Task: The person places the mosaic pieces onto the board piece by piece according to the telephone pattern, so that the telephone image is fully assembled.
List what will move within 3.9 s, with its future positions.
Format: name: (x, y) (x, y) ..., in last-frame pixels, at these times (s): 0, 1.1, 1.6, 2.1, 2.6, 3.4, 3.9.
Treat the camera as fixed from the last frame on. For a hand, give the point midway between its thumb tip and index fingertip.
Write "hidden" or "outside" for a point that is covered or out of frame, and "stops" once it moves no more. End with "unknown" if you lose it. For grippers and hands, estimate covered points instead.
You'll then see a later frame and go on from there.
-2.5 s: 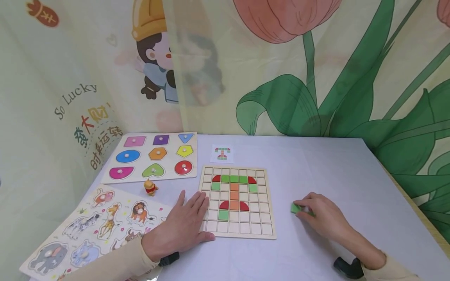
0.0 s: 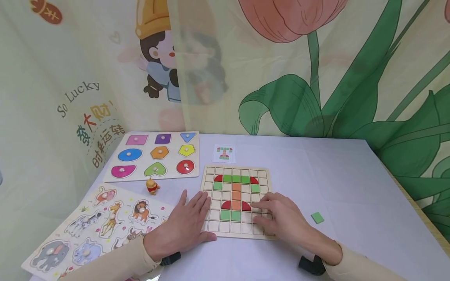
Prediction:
green square mosaic tile: (317, 218) (317, 218) (311, 215) (291, 217) (253, 216) (246, 217) (246, 216)
right hand: (252, 214) (319, 222) (310, 220) (290, 219) (253, 218) (245, 219) (245, 220)

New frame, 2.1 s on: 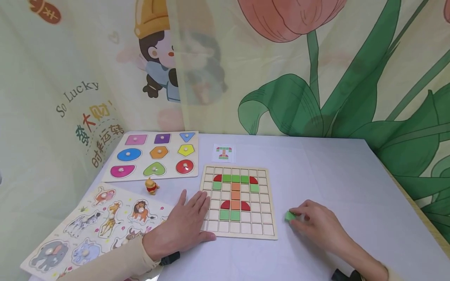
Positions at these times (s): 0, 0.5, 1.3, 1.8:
green square mosaic tile: (290, 216) (253, 216) (246, 216) (245, 216)
right hand: (289, 219) (252, 218) (244, 219) (245, 219)

